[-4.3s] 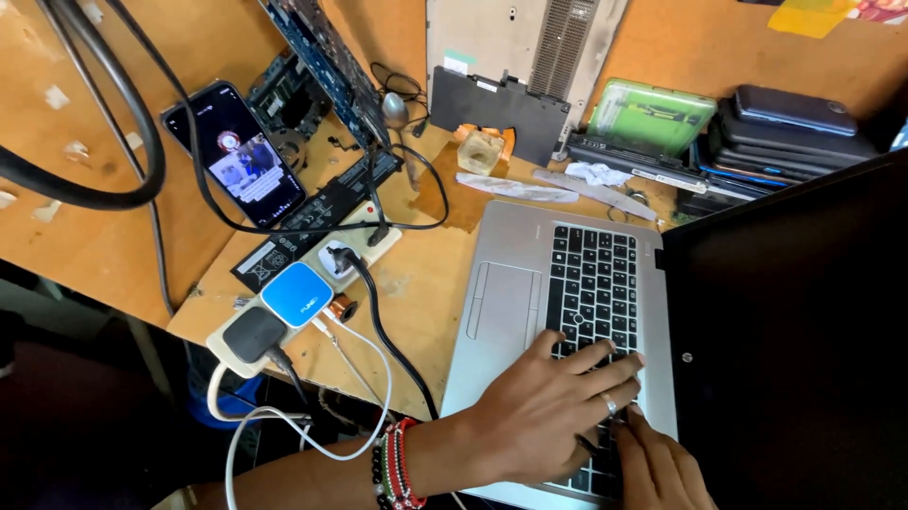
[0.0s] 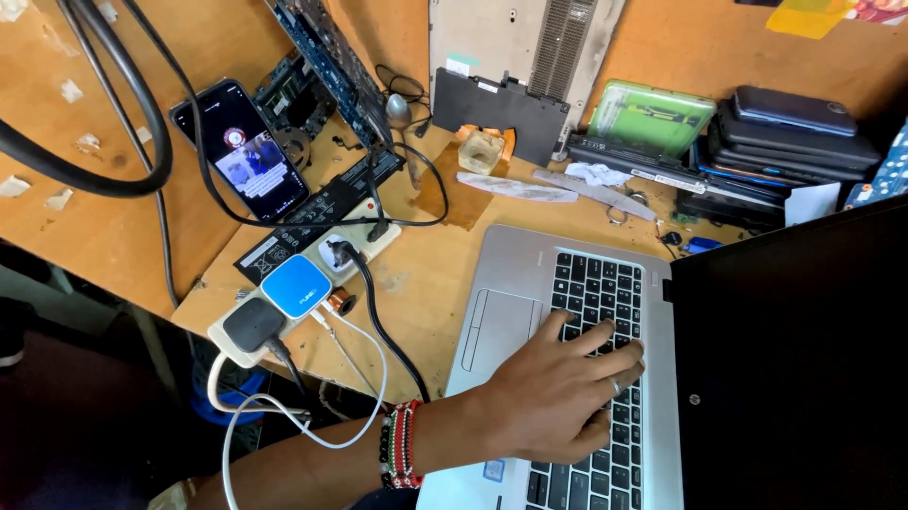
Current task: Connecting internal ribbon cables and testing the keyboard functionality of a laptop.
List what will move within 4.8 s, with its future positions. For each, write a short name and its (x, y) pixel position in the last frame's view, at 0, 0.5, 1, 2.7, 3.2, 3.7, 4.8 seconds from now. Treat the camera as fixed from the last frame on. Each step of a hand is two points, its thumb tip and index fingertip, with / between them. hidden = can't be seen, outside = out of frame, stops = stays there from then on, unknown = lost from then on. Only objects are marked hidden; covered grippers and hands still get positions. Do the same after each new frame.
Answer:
left hand: (608, 415)/(631, 369) (616, 420)/(642, 387) (616, 427)/(642, 381) unknown

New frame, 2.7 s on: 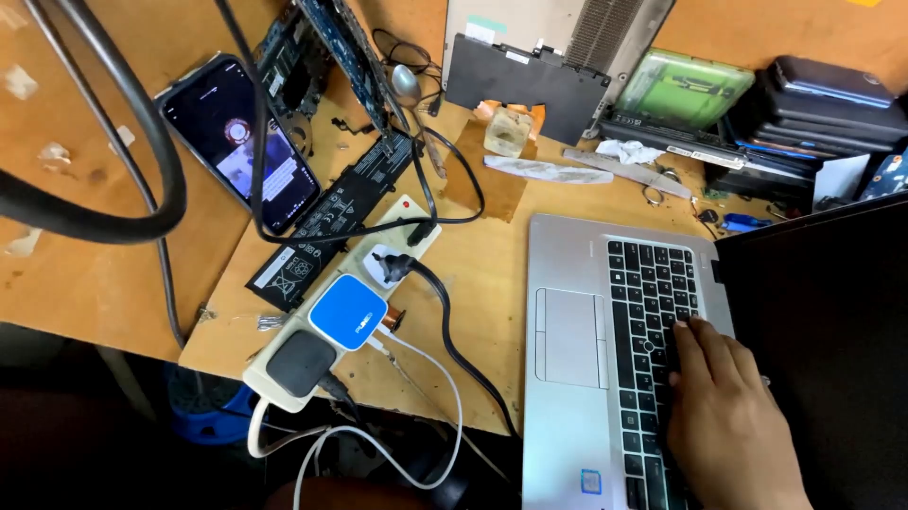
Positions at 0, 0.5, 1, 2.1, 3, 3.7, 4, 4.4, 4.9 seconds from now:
right hand: (681, 377)/(681, 323) (693, 350)/(682, 287) (681, 330)/(681, 282) (679, 291)/(683, 254) (644, 288)/(637, 248) (654, 279)/(664, 250) (654, 277)/(662, 250) (651, 276)/(671, 249) (721, 323)/(760, 268)

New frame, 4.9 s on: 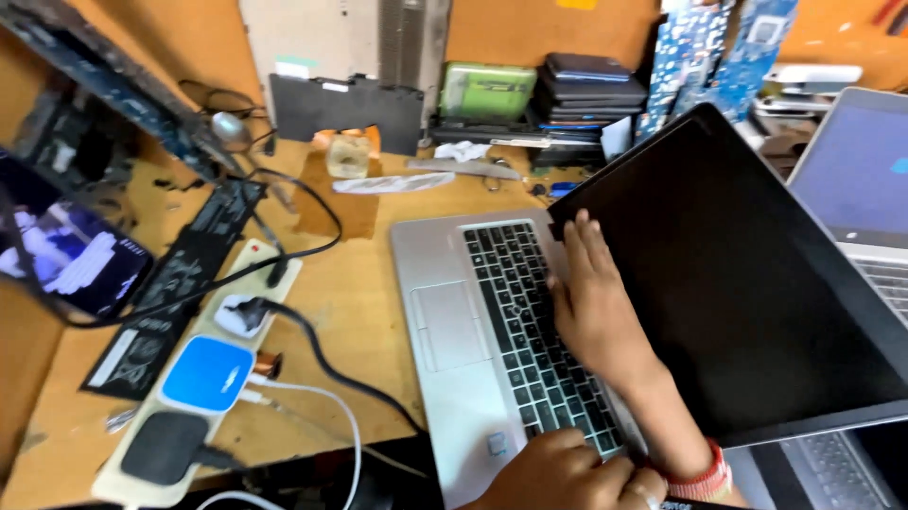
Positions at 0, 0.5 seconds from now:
left hand: (658, 493)/(640, 478) (634, 464)/(637, 457)
right hand: (554, 277)/(567, 225) (536, 338)/(542, 293)

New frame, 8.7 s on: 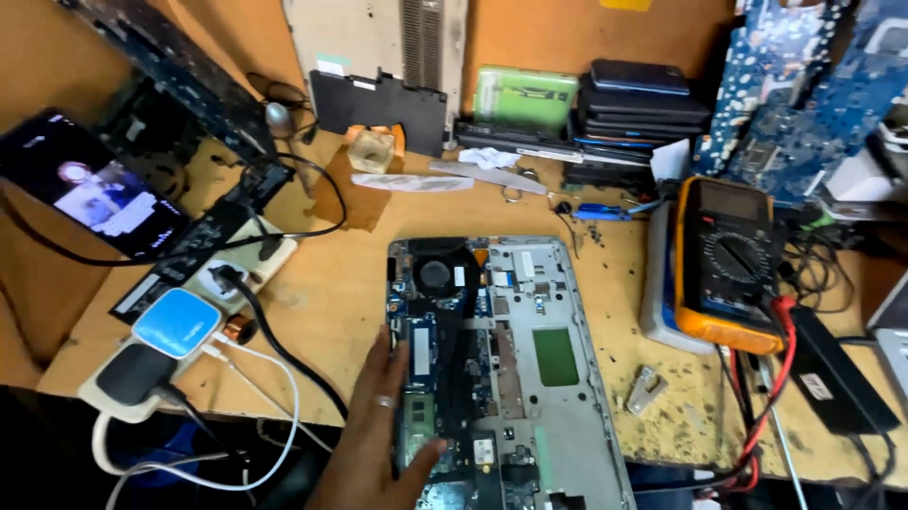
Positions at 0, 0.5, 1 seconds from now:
silver HP laptop: (497, 375) (480, 368) (480, 368)
left hand: (445, 433)/(408, 339) (445, 426)/(435, 353) (461, 433)/(463, 352)

